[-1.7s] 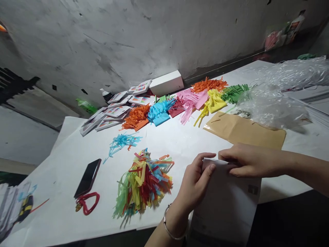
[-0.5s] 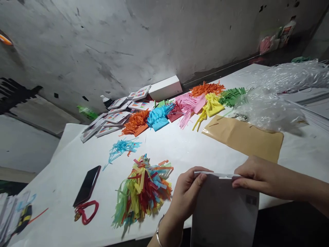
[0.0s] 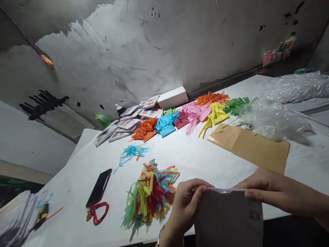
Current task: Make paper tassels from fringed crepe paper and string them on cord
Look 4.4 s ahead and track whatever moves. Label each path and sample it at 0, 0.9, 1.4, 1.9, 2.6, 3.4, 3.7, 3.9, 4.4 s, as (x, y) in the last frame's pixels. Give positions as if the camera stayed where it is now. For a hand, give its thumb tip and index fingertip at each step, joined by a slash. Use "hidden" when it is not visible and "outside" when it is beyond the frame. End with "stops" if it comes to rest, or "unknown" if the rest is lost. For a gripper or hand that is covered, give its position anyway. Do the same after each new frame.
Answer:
printed tassel garland package: (229, 220) (222, 220) (222, 188) (219, 176) (204, 163) (204, 163) (204, 163) (204, 163) (230, 192)
glossy tan backing sheet: (250, 147) (250, 147) (248, 146) (251, 156) (255, 171) (254, 172) (254, 173) (254, 170) (257, 172)
thin clear adhesive strip: hidden hidden hidden hidden hidden (252, 148) (258, 147) (263, 145) (258, 136)
left hand: (208, 185)/(216, 192) (194, 193)/(200, 199) (194, 160)/(195, 169) (228, 163)/(225, 168) (242, 158)/(246, 158) (243, 155)/(247, 159) (242, 156)/(246, 158) (241, 149)/(240, 142) (230, 152)/(226, 157)
right hand: (241, 199)/(234, 210) (237, 205)/(236, 218) (271, 171)/(264, 166) unknown

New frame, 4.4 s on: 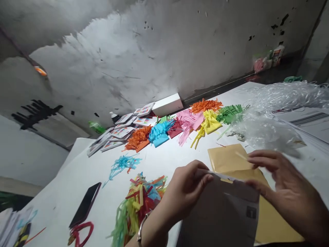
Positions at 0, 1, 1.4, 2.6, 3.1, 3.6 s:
printed tassel garland package: (218, 214) (211, 229) (213, 228) (188, 185) (109, 218) (113, 219)
multicolored paper tassel bundle: (136, 206) (136, 206) (136, 206) (136, 206) (136, 206) (161, 205)
thin clear adhesive strip: (242, 156) (199, 185) (198, 187) hidden hidden hidden
left hand: (213, 175)/(210, 181) (186, 188)/(187, 191) (187, 190)/(189, 194) (93, 216)/(110, 195) (102, 246)/(93, 231) (109, 235)/(120, 209)
right hand: (248, 179)/(248, 163) (203, 195)/(202, 196) (204, 189)/(201, 190) unknown

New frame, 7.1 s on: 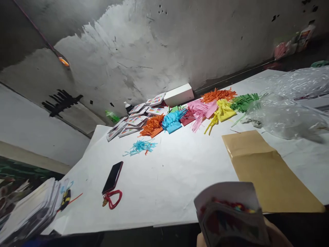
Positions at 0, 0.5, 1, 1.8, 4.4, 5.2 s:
printed tassel garland package: hidden (229, 209) (231, 208) (229, 214) (234, 205) (248, 209)

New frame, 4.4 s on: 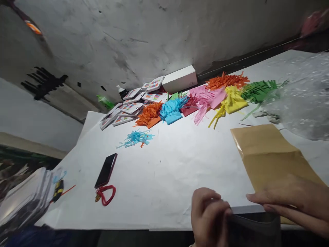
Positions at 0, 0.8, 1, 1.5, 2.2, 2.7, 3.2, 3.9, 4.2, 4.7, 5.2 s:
printed tassel garland package: (252, 230) (272, 238) (280, 246) (269, 242) (202, 181) (207, 174) (200, 151) (202, 147) (202, 147) (202, 147) (194, 173)
glossy tan backing sheet: (275, 165) (275, 165) (275, 165) (275, 165) (275, 165) (275, 165) (275, 165) (274, 161) (274, 162) (273, 168) (268, 168)
thin clear adhesive strip: hidden hidden hidden hidden hidden hidden hidden (296, 148) (299, 145) (313, 164) (263, 162)
left hand: (231, 212)/(230, 207) (258, 215)/(270, 219) (261, 217)/(268, 223) (237, 210)/(248, 205) (195, 146)/(193, 148) (201, 149)/(204, 148) (200, 134)/(197, 133) (277, 155)/(287, 153) (283, 155)/(286, 157) (290, 159)/(289, 149) (195, 153)/(194, 147)

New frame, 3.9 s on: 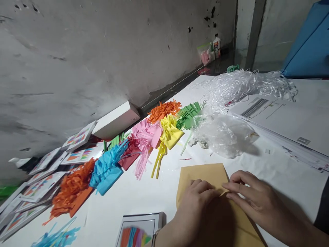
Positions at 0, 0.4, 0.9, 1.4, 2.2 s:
printed tassel garland package: (139, 233) (139, 233) (139, 233) outside hidden
glossy tan backing sheet: (218, 209) (217, 213) (222, 216) (219, 216) (219, 216)
thin clear adhesive strip: (224, 193) (221, 197) (239, 218) outside outside
left hand: (217, 202)/(224, 195) (221, 201)/(224, 200) (226, 208)/(223, 190) (140, 240)/(138, 229) outside
right hand: (231, 193)/(223, 193) (244, 205)/(224, 201) (250, 213)/(244, 217) (172, 233)/(184, 230) outside

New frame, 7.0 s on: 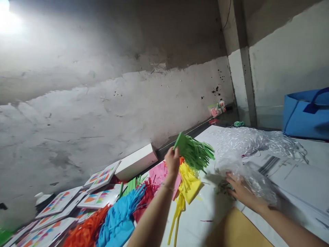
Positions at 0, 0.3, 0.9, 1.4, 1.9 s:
green fringed crepe paper stack: (194, 151) (164, 228) outside outside outside
crumpled clear plastic: (249, 180) outside stops
left hand: (179, 147)/(180, 148) (134, 222)/(138, 218) outside outside outside
right hand: (225, 187)/(223, 181) (221, 201)/(217, 201) outside outside outside

